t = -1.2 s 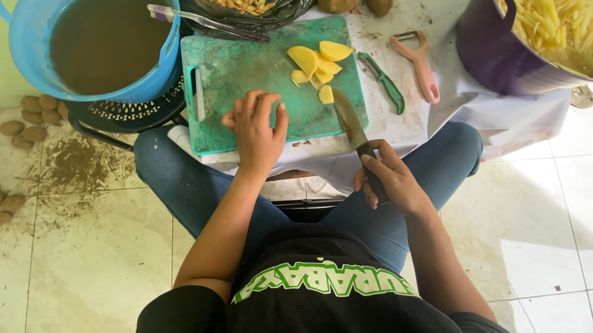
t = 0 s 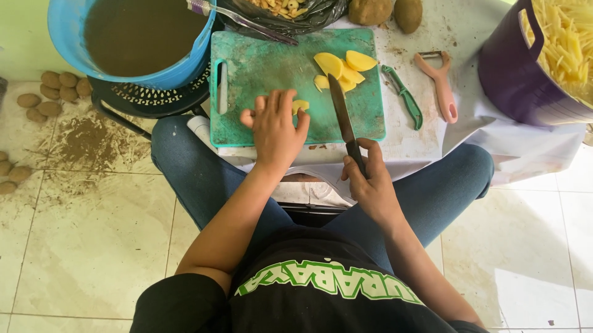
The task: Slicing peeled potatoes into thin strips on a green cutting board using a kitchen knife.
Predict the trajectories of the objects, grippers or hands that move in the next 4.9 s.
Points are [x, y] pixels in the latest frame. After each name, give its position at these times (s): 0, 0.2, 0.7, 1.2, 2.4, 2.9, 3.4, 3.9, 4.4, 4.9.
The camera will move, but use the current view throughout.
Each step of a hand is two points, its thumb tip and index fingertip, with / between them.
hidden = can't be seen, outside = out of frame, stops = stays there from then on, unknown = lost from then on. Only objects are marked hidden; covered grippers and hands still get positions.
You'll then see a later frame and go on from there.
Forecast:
black-handled kitchen knife: [347, 132] [334, 142] [331, 142] [331, 138] [331, 135] [329, 131] [322, 120] [328, 130] [332, 134] [321, 116]
small peeled potato piece: [300, 106] [299, 107] [309, 113] [315, 107] [313, 111] [314, 114] [314, 114] [314, 113] hidden hidden
left hand: [298, 109]/[296, 94] [295, 114]/[292, 89] [302, 116]/[302, 97] [313, 115]/[308, 104] [311, 113]/[311, 110] stops
right hand: [351, 159]/[354, 142] [338, 173]/[344, 149] [336, 170]/[338, 146] [338, 161]/[336, 142] [341, 158]/[337, 133] [337, 156]/[331, 126] [334, 149]/[325, 126] [337, 153]/[330, 125] [342, 160]/[336, 133] [334, 147]/[323, 121]

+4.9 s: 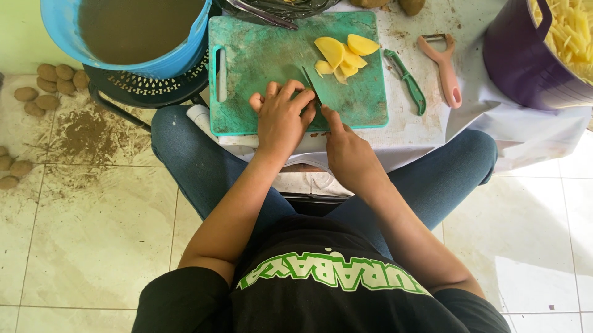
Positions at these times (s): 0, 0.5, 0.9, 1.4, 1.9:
black-handled kitchen knife: [321, 105] [329, 118] [327, 118] [322, 108] [329, 116]
right hand: [335, 137]/[323, 110] [342, 144]/[332, 122] [343, 147]/[330, 123] [335, 136]/[324, 114] [342, 149]/[337, 120]

